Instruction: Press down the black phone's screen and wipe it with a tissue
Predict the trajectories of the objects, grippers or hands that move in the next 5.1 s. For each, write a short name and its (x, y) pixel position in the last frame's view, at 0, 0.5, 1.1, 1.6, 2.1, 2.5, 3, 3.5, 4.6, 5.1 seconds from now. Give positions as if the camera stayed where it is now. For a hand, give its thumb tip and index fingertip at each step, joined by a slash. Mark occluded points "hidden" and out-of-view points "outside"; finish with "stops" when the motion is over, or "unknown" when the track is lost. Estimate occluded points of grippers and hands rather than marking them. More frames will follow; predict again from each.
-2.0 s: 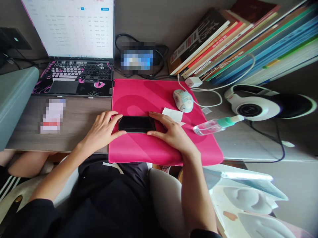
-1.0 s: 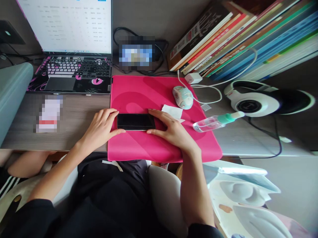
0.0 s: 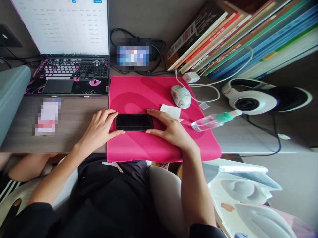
right hand: (146, 131)/(145, 112) (146, 130)/(146, 112) (147, 129)/(146, 112) (147, 130)/(145, 112) (146, 131)/(145, 112) (146, 131)/(145, 112) (146, 131)/(145, 112) (146, 132)/(145, 112) (118, 136)/(118, 124) (129, 135)/(129, 122)

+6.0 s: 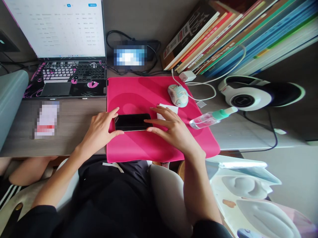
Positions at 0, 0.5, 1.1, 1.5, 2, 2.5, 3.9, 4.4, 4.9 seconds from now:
left hand: (121, 132)/(119, 108) (121, 132)/(119, 108) (121, 133)/(119, 109) (121, 132)/(119, 109) (121, 132)/(120, 110) (121, 132)/(120, 110) (117, 130)/(120, 110) (123, 132)/(122, 115) (124, 132)/(122, 111)
right hand: (148, 129)/(144, 122) (154, 126)/(148, 121) (152, 129)/(146, 121) (147, 130)/(142, 121) (141, 134)/(138, 121) (136, 136)/(133, 121) (115, 144)/(113, 126) (160, 123)/(162, 111) (174, 120)/(167, 110)

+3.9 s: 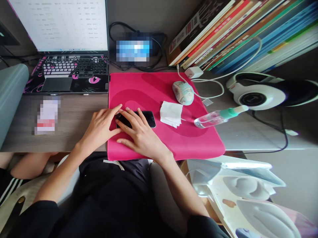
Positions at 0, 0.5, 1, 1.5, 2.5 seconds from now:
white folded tissue: (171, 114) (169, 113) (172, 115) (151, 119) (148, 119)
left hand: (119, 128)/(122, 106) (124, 129)/(124, 112) (125, 129)/(124, 107) (123, 128)/(126, 114) (124, 129)/(126, 114)
right hand: (116, 141)/(115, 123) (163, 121)/(165, 108) (178, 118)/(171, 107) (146, 129)/(145, 116) (139, 133)/(141, 114)

